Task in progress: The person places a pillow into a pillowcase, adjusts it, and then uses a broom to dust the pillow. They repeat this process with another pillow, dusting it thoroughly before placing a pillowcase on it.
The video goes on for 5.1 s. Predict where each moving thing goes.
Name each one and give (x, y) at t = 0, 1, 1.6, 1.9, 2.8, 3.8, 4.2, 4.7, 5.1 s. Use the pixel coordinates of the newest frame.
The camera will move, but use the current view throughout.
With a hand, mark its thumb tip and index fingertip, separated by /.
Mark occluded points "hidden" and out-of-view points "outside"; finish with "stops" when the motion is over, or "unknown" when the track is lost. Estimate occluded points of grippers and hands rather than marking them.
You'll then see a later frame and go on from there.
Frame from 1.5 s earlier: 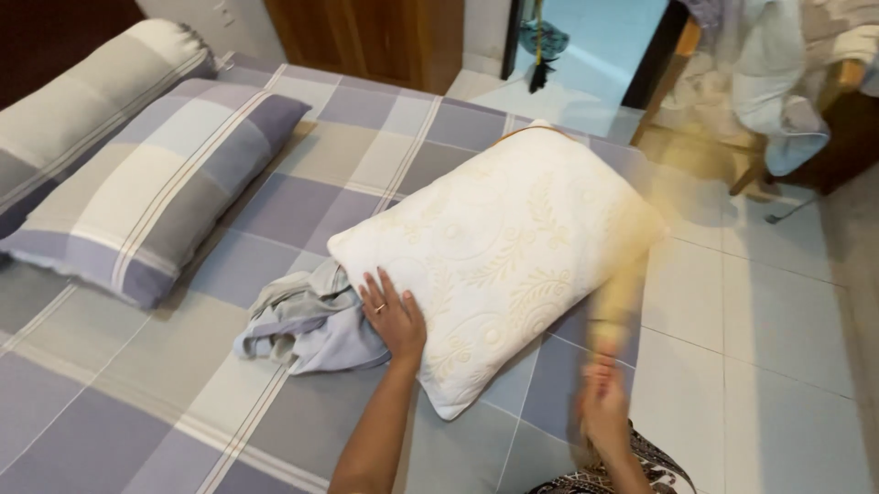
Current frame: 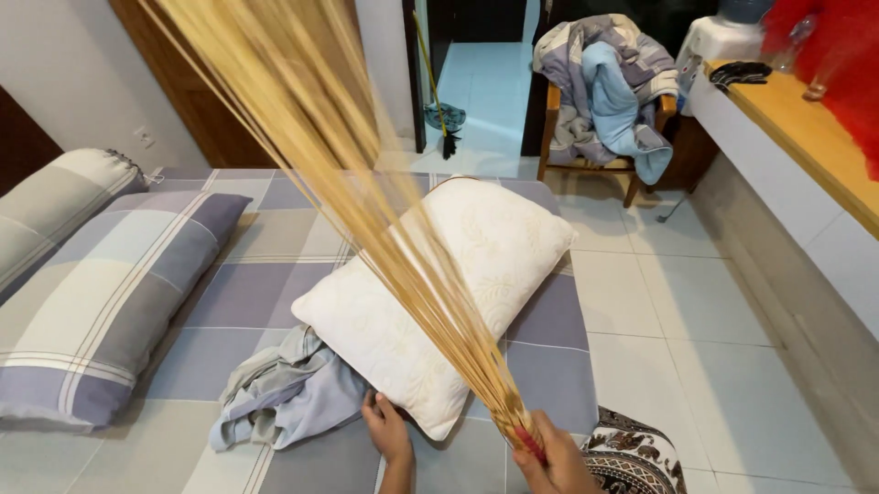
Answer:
white quilted pillow: (439, 291) (439, 291) (439, 291) (472, 267) (450, 332) (448, 347) stops
straw hand broom: (385, 240) (622, 244) (659, 273) (563, 318) (844, 327) (546, 314) (755, 323) (610, 248) (466, 346)
left hand: (380, 391)/(376, 388) (475, 406)/(437, 352) (476, 362)/(471, 306) (468, 318)/(465, 287) (301, 340)/(307, 339) (414, 354)/(371, 338) (402, 356)/(364, 340) (353, 395)/(329, 385) (308, 417)/(306, 417)
right hand: (515, 447)/(516, 431) (617, 385)/(611, 383) (628, 392)/(615, 395) (582, 409)/(574, 419) (789, 367)/(783, 371) (597, 394)/(603, 410) (656, 368)/(671, 360) (664, 429)/(661, 411) (594, 485)/(600, 450)

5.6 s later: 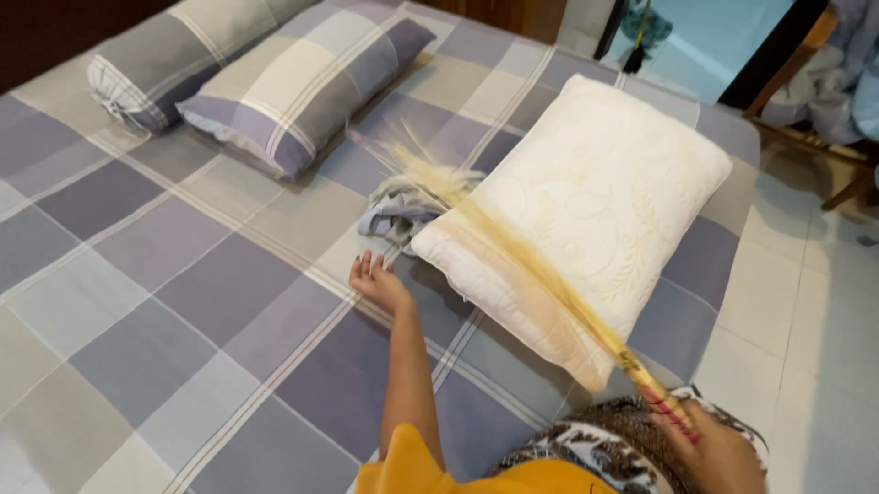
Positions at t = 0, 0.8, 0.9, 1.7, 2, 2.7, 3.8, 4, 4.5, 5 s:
white quilted pillow: (580, 220) (580, 220) (580, 220) (580, 220) (580, 220) (580, 220) (708, 165) (694, 154) (678, 138) (658, 237)
straw hand broom: (543, 281) outside (637, 263) outside (675, 280) outside outside (784, 313) outside outside
left hand: (374, 264)/(360, 260) (551, 208)/(546, 188) (554, 217)/(548, 193) (553, 225)/(547, 200) (556, 228)/(550, 202) (542, 228)/(535, 203) (675, 149)/(680, 120) (662, 139)/(653, 94) (654, 129)/(637, 63) (654, 165)/(639, 120)
right hand: (661, 424)/(681, 415) (737, 368)/(723, 374) (669, 381)/(668, 382) (785, 328)/(773, 333) (640, 382)/(637, 381) (782, 394)/(779, 392) outside (722, 359)/(719, 366) (811, 355)/(843, 357) outside

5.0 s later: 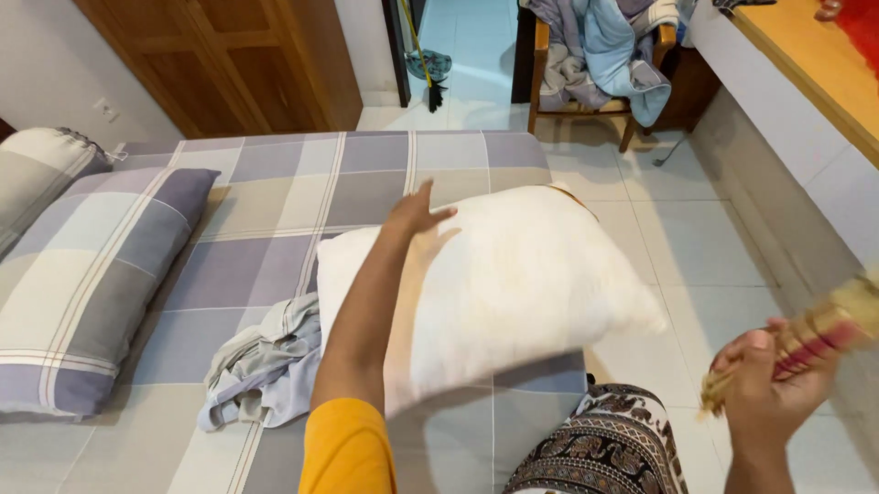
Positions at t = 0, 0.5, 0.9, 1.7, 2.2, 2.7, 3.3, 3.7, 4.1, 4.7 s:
white quilted pillow: (481, 288) (476, 313) (479, 307) (412, 236) (419, 243) (431, 242) (497, 313) (517, 363) (513, 365) (468, 232)
straw hand broom: (841, 318) (689, 232) (661, 246) (674, 284) (530, 253) (607, 219) (547, 277) (592, 303) (585, 299) (837, 297)
left hand: (457, 215)/(429, 179) (446, 250)/(417, 242) (443, 215)/(423, 204) (424, 128)/(399, 131) (423, 145)/(404, 153) (473, 205)/(465, 214) (488, 363)/(440, 307) (461, 348)/(414, 302) (440, 303)/(427, 291) (389, 215)/(371, 201)
right hand: (738, 329)/(749, 325) (652, 385)/(666, 389) (685, 403)/(707, 402) (605, 359)/(602, 356) (585, 425)/(584, 385) (637, 412)/(642, 394) (640, 482)/(642, 459) (627, 457)/(637, 443) (622, 464)/(636, 443) (742, 437)/(774, 426)

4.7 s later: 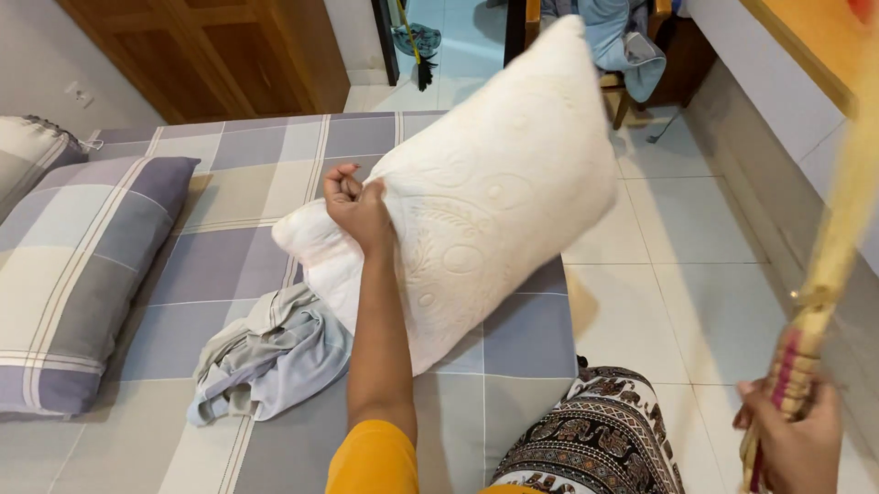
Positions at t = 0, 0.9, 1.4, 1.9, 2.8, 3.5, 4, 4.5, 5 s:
white quilted pillow: (460, 199) (430, 211) stops
straw hand broom: (831, 254) (415, 301) (381, 322) (402, 304) (667, 233) outside outside outside outside
left hand: (378, 183)/(358, 169) (401, 315)/(365, 297) (339, 360)/(295, 350) (345, 363)/(297, 349) (589, 284)/(600, 253) (814, 338)/(841, 318) (845, 340)/(859, 326) (837, 359)/(847, 348) (743, 354)/(754, 339)
right hand: (732, 393)/(763, 382) (514, 433)/(505, 399) (512, 445)/(507, 424) (514, 424)/(515, 409) (663, 380)/(663, 371) outside outside outside (806, 385)/(809, 373)

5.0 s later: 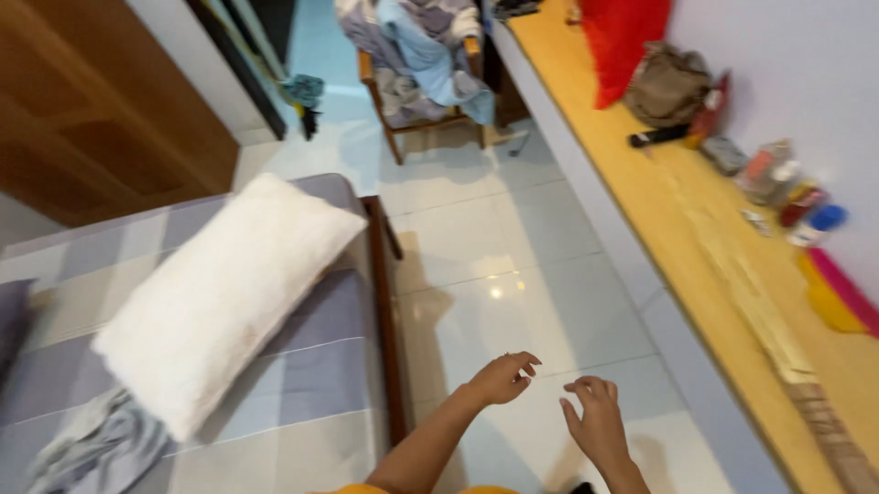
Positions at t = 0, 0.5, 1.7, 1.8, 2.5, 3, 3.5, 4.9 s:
grey and lavender checked pillowcase: (99, 446) (99, 446) (99, 446) (99, 446) (58, 461) (57, 297) (208, 321) (283, 344)
left hand: (524, 376)/(536, 359) (403, 389)/(411, 375) (138, 398)/(126, 377) (117, 409)/(100, 384) (57, 430)/(38, 427) (92, 295)/(109, 274) (274, 347)/(275, 328) (199, 320)/(200, 295)
right hand: (563, 401)/(567, 388) (412, 441)/(409, 405) (282, 384)/(279, 355) (247, 381)/(244, 352) (241, 396)/(226, 356) (257, 384)/(269, 350) (341, 356)/(362, 328) (378, 337)/(381, 328)

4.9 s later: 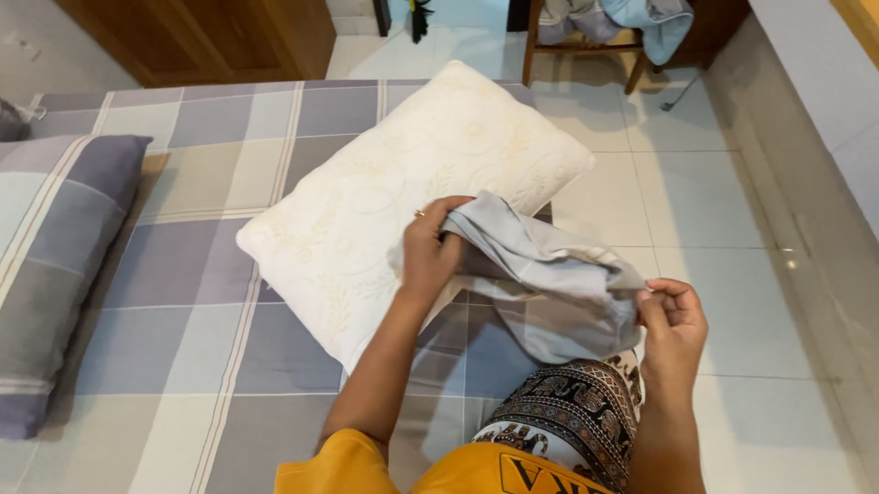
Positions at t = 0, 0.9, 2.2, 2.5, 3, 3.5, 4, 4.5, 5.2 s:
grey and lavender checked pillowcase: (549, 281) (573, 329) (602, 340) (588, 335) (598, 338) (562, 311) (559, 342) (606, 345) (602, 352)
left hand: (448, 231)/(467, 200) (533, 286)/(549, 250) (565, 350)/(569, 322) (536, 282)/(558, 289) (539, 303)/(550, 304) (525, 258)/(545, 254) (548, 312)/(543, 278) (551, 328)/(553, 308) (529, 371)/(552, 354)
right hand: (641, 295)/(649, 286) (619, 315)/(607, 305) (696, 303)/(654, 287) (671, 312)/(657, 295) (674, 310)/(656, 295) (616, 308)/(672, 276) (599, 304)/(581, 296) (690, 307)/(642, 293) (656, 324)/(645, 325)

